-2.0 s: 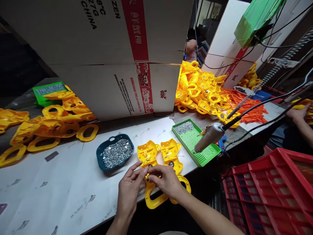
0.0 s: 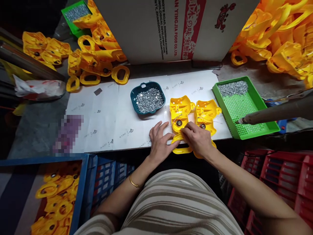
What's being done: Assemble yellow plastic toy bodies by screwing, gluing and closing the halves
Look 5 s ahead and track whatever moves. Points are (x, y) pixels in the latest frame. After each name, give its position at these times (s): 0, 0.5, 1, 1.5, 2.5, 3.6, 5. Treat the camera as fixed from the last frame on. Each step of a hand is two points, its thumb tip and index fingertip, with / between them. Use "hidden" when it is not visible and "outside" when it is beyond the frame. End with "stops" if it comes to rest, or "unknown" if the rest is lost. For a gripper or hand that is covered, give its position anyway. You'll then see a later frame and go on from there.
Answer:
yellow plastic toy half with loop handle: (180, 125) (179, 125) (179, 126) (182, 127) (179, 132) (180, 131) (178, 132)
left hand: (177, 141)/(174, 138) (177, 141)/(174, 140) (174, 129)/(173, 130) (180, 119)/(182, 106) (180, 117)/(184, 116) (184, 118)/(185, 115) (183, 117)/(185, 116)
right hand: (183, 131)/(183, 132) (184, 138)/(181, 133) (183, 116)/(181, 114) (186, 115)/(182, 115) (187, 118)/(186, 117) (191, 120)/(186, 116) (270, 127)/(289, 111)

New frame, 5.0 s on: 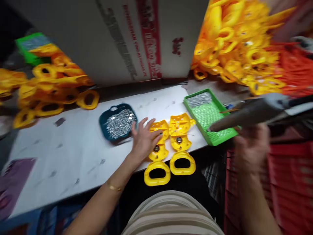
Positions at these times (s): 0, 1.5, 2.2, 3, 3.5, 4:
yellow plastic toy half with loop handle: (157, 151) (163, 147) (163, 148) (157, 150) stops
gray electric screwdriver: (249, 114) (263, 105) (264, 122) hidden hidden hidden
right hand: (230, 136)/(239, 119) (233, 106)/(234, 103) (240, 118)/(233, 121) unknown

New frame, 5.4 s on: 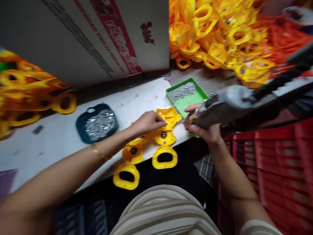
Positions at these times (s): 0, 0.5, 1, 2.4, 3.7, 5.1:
gray electric screwdriver: (220, 108) (214, 122) (214, 122) (214, 122) (214, 122) (270, 79)
left hand: (165, 125)/(164, 128) (164, 125)/(158, 129) (166, 126)/(162, 131) (164, 135)/(161, 136) (165, 122)/(166, 119) (165, 121)/(166, 119)
right hand: (188, 130)/(187, 114) (190, 111)/(182, 110) (165, 127)/(172, 129) (172, 118)/(174, 121) (172, 119)/(172, 120) (225, 101)/(227, 88)

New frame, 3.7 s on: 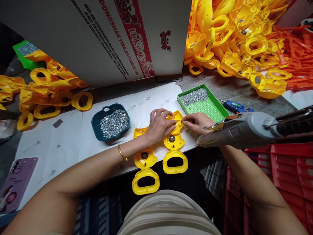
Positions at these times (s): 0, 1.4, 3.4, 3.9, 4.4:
gray electric screwdriver: (235, 131) (303, 91) (225, 99) (222, 100) (219, 102)
right hand: (183, 123)/(181, 124) (248, 111)/(250, 97) (189, 109)/(190, 102) unknown

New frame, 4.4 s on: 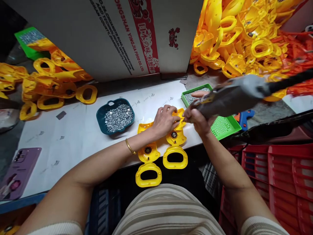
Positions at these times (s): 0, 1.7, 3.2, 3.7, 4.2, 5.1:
gray electric screwdriver: (227, 99) (249, 157) (218, 144) (226, 155) (221, 153) (233, 143)
right hand: (190, 110)/(189, 104) (227, 155)/(230, 140) (218, 139)/(221, 130) (211, 159)/(211, 145) (206, 157)/(203, 141) (217, 144)/(215, 131)

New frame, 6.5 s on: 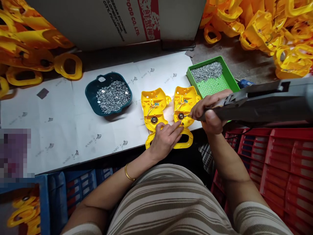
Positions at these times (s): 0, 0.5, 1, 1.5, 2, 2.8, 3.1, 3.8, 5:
gray electric screwdriver: (257, 106) (274, 116) (297, 129) (281, 127) outside hidden (283, 154) (248, 143) (246, 105)
left hand: (181, 135)/(183, 128) (183, 137)/(187, 132) (119, 92)/(122, 93) (116, 98)/(121, 92) (176, 142)/(180, 139) (178, 144)/(183, 137) (179, 144)/(182, 134) (178, 142)/(183, 132) (190, 154)/(191, 132)

